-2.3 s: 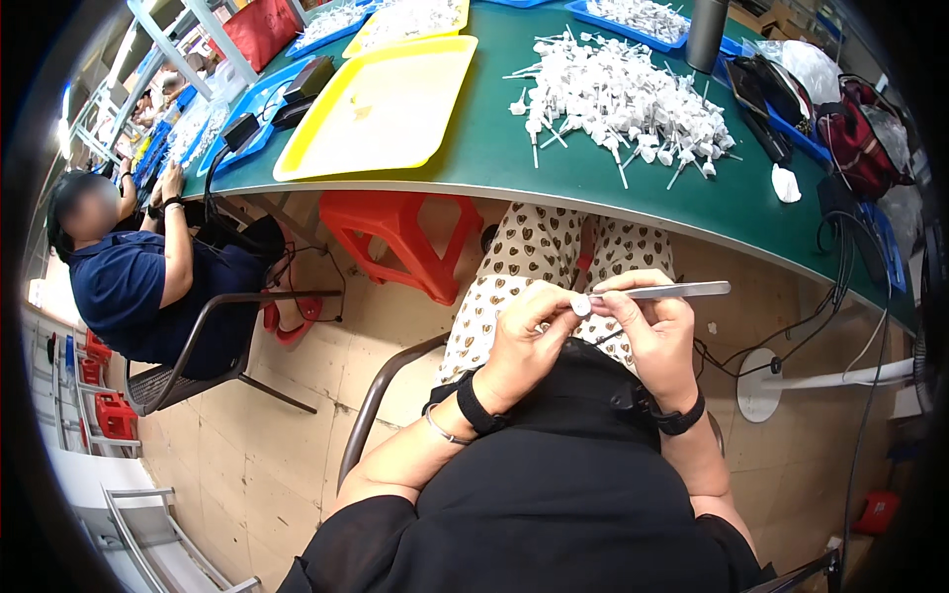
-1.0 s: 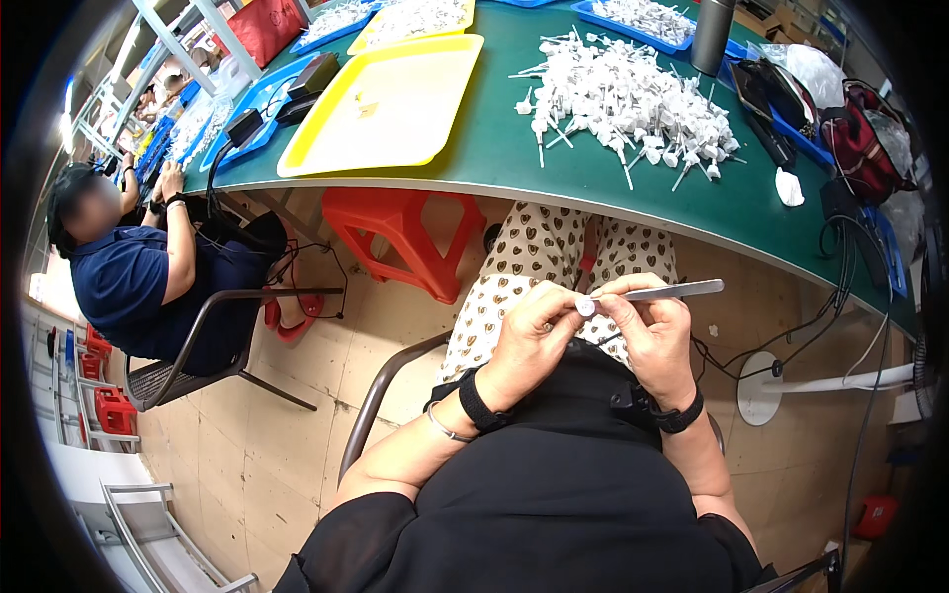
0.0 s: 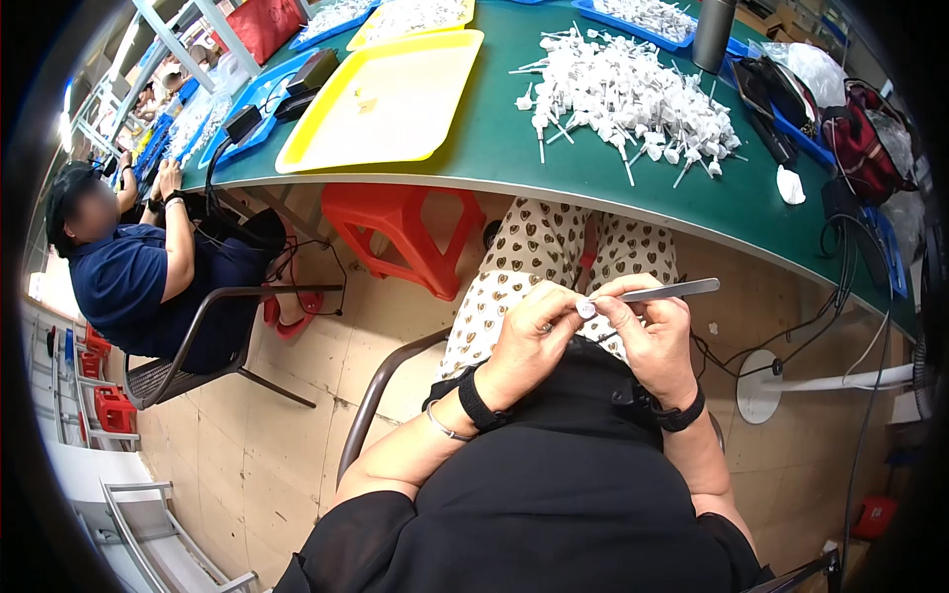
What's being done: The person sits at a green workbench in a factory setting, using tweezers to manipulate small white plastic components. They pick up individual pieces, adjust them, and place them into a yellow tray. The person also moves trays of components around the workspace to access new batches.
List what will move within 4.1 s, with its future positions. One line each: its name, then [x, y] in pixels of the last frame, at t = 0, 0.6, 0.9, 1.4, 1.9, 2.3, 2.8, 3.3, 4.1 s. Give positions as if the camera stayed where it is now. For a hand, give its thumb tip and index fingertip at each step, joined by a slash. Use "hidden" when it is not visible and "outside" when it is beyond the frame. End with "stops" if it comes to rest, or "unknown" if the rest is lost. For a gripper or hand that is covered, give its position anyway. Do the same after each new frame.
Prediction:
metal tweezers: [658, 292] [659, 294] [656, 293] [663, 272] [656, 281] [656, 282] [659, 277] [658, 283] [665, 291]
right hand: [604, 300]/[602, 299] [605, 300]/[602, 291] [604, 298]/[601, 292] [612, 282]/[608, 276] [604, 288]/[601, 284] [606, 289]/[601, 283] [610, 282]/[607, 278] [608, 286]/[605, 283] [616, 292]/[616, 282]

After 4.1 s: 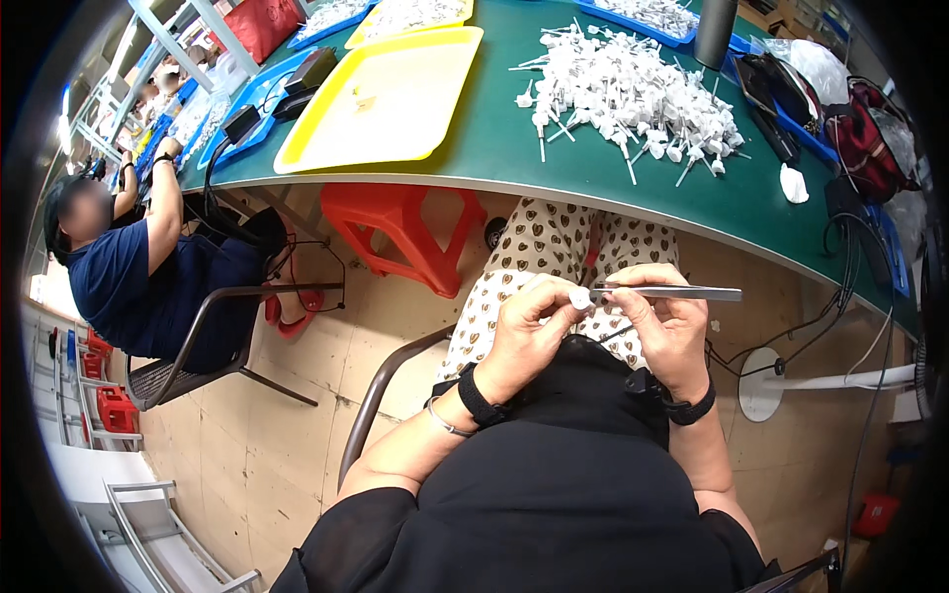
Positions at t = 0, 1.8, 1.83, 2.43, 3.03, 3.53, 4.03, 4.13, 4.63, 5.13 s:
metal tweezers: [667, 292] [695, 272] [695, 271] [677, 281] [670, 289] [669, 297] [668, 299] [670, 298] [664, 301] [662, 312]
white plastic component: [540, 120] [526, 105] [528, 108] [584, 275] [581, 284] [582, 291] [581, 297] stops
left hand: [579, 309]/[583, 299] [524, 119]/[514, 124] [525, 121]/[519, 127] [585, 298]/[590, 278] [584, 305]/[585, 289] [580, 301]/[583, 290] [583, 309]/[592, 288] [582, 310]/[593, 286] [577, 305]/[585, 294] [575, 312]/[586, 295]
right hand: [618, 293]/[617, 282] [656, 270]/[652, 258] [657, 270]/[653, 258] [640, 282]/[636, 262] [628, 292]/[624, 267] [621, 297]/[622, 278] [617, 297]/[619, 279] [619, 297]/[620, 279] [613, 302]/[611, 285] [605, 304]/[606, 292]

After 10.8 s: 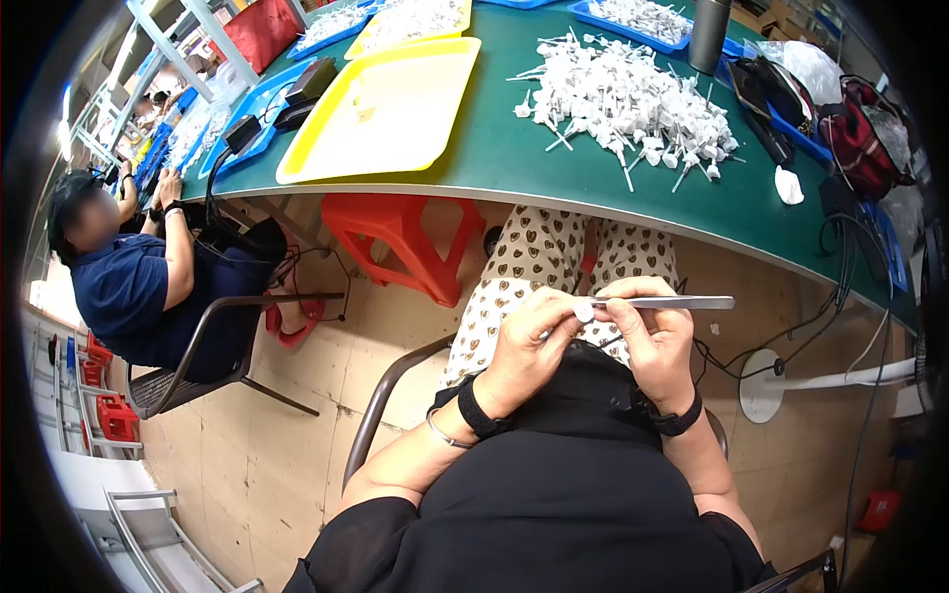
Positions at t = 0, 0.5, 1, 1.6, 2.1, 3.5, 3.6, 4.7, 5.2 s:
metal tweezers: [664, 302] [657, 310] [662, 302] [643, 317] [670, 290] [693, 272] [693, 273] [674, 199] [669, 204]
white plastic component: [583, 311] [585, 312] [587, 314] [581, 314] [578, 305] hidden hidden [365, 72] [365, 72]
white plastic component: hidden hidden hidden hidden hidden hidden hidden [557, 177] [586, 201]
left hand: [583, 322]/[591, 306] [580, 319]/[589, 305] [582, 323]/[592, 307] [579, 323]/[590, 309] [576, 314]/[586, 294] [548, 125]/[538, 122] [540, 123]/[533, 120] [561, 187]/[562, 179] [584, 217]/[580, 205]
right hand: [608, 303]/[605, 298] [600, 309]/[599, 302] [604, 309]/[603, 305] [597, 314]/[597, 307] [629, 287]/[625, 272] [666, 267]/[657, 256] [666, 267]/[656, 256] [652, 210]/[644, 200] [650, 210]/[639, 193]

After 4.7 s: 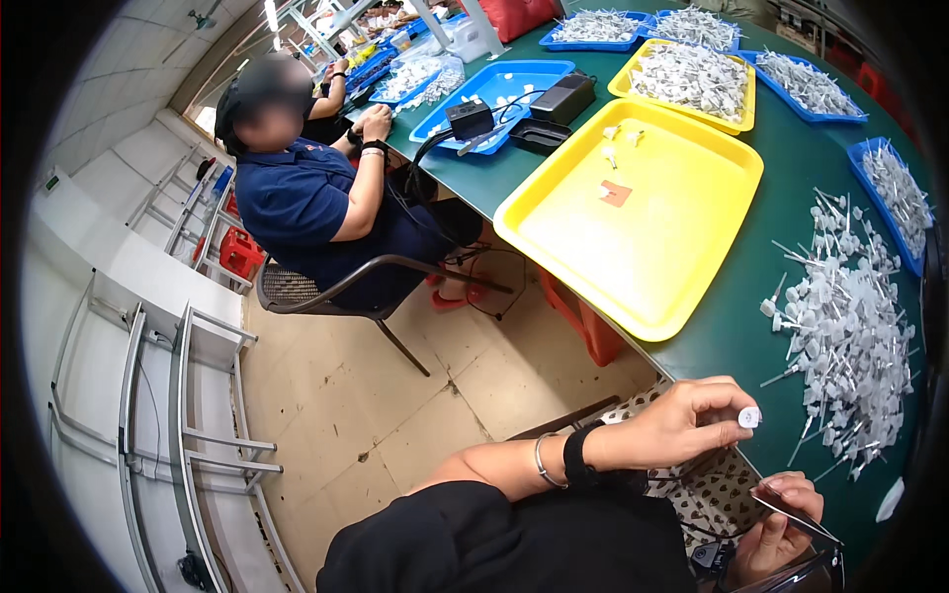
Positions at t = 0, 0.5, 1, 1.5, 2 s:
metal tweezers: [796, 516] [792, 512] [758, 555] [727, 570] [722, 563]
white plastic component: [749, 418] [750, 460] [714, 494] [690, 513] [685, 515]
left hand: [744, 434]/[752, 420] [737, 474]/[743, 459] [706, 502]/[716, 496] [686, 521]/[688, 514] [680, 519]/[684, 515]
right hand: [776, 516]/[785, 490] [778, 507]/[788, 481] [742, 540]/[760, 519] [702, 544]/[717, 531] [698, 533]/[701, 528]

